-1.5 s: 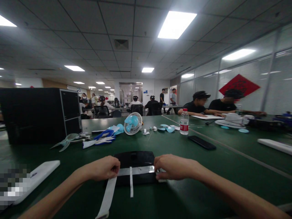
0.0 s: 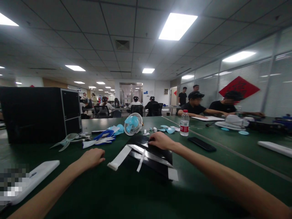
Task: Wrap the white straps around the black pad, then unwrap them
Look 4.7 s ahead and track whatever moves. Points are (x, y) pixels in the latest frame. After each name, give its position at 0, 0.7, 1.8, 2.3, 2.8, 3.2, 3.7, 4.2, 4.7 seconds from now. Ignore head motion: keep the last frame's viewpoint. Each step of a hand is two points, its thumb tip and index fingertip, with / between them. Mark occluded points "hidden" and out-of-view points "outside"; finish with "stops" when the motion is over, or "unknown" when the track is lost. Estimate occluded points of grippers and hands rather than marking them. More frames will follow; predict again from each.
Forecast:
glossy black pad: (150, 156) (184, 151) stops
silver strip with white straps: (143, 155) (175, 146) (176, 147) (176, 147) (173, 144) (171, 141) (167, 120) (166, 128) (166, 134)
right hand: (149, 143)/(150, 143) (185, 143)/(187, 143) (192, 163)/(193, 158) (189, 161)/(193, 158) unknown

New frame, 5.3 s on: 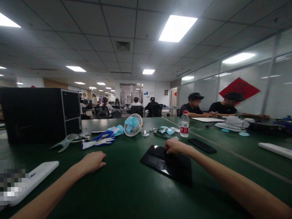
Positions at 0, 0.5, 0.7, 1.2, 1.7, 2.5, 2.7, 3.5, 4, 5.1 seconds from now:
glossy black pad: (168, 162) (136, 164) (133, 167) stops
silver strip with white straps: (165, 136) (165, 136) (165, 136) (163, 136) (164, 131) (138, 133) (132, 139) (131, 158) (132, 170) (131, 170)
left hand: (104, 164)/(104, 162) (117, 161)/(117, 151) (119, 164)/(118, 152) (121, 163)/(120, 151) (121, 163)/(120, 152) (113, 140)/(114, 136) (113, 138)/(116, 143) (120, 153)/(117, 160) (120, 170)/(114, 175) (118, 170)/(115, 172)
right hand: (169, 153)/(168, 151) (137, 155)/(135, 152) (134, 153)/(133, 149) (167, 138)/(168, 136) (173, 133)/(172, 134) (157, 135)/(155, 136) (152, 141)/(151, 144) (153, 157)/(153, 159) (154, 167)/(153, 167) (153, 167)/(151, 165)

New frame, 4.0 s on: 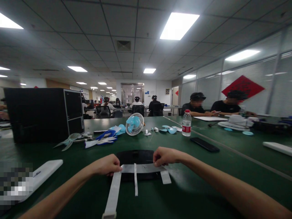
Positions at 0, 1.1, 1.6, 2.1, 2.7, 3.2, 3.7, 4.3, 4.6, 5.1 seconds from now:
left hand: (123, 169)/(117, 174) (121, 169)/(118, 171) (124, 169)/(135, 170) (124, 170)/(135, 171) (124, 170)/(135, 171) (123, 170)/(134, 170) (124, 171)/(136, 172) (123, 170)/(135, 172) (123, 170)/(132, 174) (122, 170)/(123, 172)
right hand: (157, 165)/(156, 166) (156, 166)/(154, 164) (153, 165)/(152, 165) (138, 176)/(132, 172) (137, 182)/(132, 177) (139, 191)/(134, 184) (141, 198)/(136, 190) (137, 186)/(132, 176) (141, 181)/(137, 173) (155, 173)/(159, 172)

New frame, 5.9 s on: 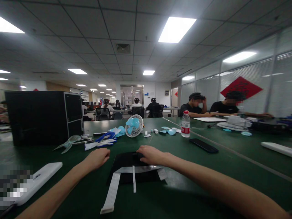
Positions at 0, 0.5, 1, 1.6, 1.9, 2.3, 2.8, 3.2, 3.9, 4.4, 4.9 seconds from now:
glossy black pad: (136, 167) (135, 166) (176, 147) (184, 151) stops
silver strip with white straps: (134, 170) (134, 169) (167, 144) (174, 147) (175, 147) (175, 147) (175, 147) (175, 147) (175, 147) (176, 148) (169, 132)
left hand: (109, 157)/(108, 159) (105, 159)/(105, 159) (106, 162)/(106, 161) stops
right hand: (141, 160)/(137, 154) (137, 156)/(136, 153) (175, 140)/(176, 141) (184, 143)/(187, 144) (185, 148)/(192, 151) (187, 154)/(194, 157) (187, 156)/(192, 156) (187, 155)/(193, 157) (189, 157)/(193, 156) (189, 156)/(191, 153) (181, 133)/(183, 137)

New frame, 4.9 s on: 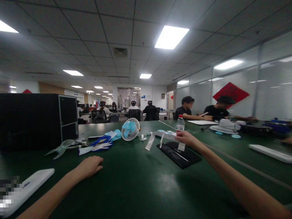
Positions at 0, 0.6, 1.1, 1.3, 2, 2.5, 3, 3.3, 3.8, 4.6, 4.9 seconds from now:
glossy black pad: (179, 154) (179, 154) (179, 154) (179, 154) (178, 154) (168, 170) (133, 178) (131, 180) stops
silver strip with white straps: (163, 136) (160, 138) (157, 140) (156, 140) (156, 140) (156, 140) (156, 140) (156, 140) (154, 137) (157, 135) (148, 127)
left hand: (101, 168)/(101, 167) (102, 161)/(102, 161) (101, 160)/(101, 160) (101, 161)/(102, 160) (103, 162)/(103, 162) (105, 164)/(105, 163) (116, 173)/(118, 162) (118, 179)/(120, 163) (117, 177)/(120, 162) (115, 177)/(118, 162) (117, 172)/(118, 159)

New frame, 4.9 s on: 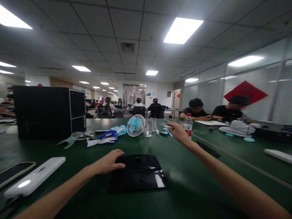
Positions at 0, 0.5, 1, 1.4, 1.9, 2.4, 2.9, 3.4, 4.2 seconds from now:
silver strip with white straps: (156, 123) (131, 139) (134, 149) (138, 173) (137, 175) stops
left hand: (124, 165)/(125, 154) (117, 137)/(119, 140) (124, 146)/(120, 153) (126, 170)/(120, 174) (124, 174)/(120, 178) (126, 176)/(131, 174) (128, 176)/(139, 178) (130, 176)/(138, 180) (125, 178)/(130, 181)
right hand: (168, 128)/(165, 124) (156, 144)/(151, 140) (154, 153)/(151, 147) (161, 174)/(156, 170) (159, 173)/(156, 171) (159, 176)/(157, 172) (145, 182)/(139, 180) (148, 196)/(138, 196) (149, 187)/(143, 181)

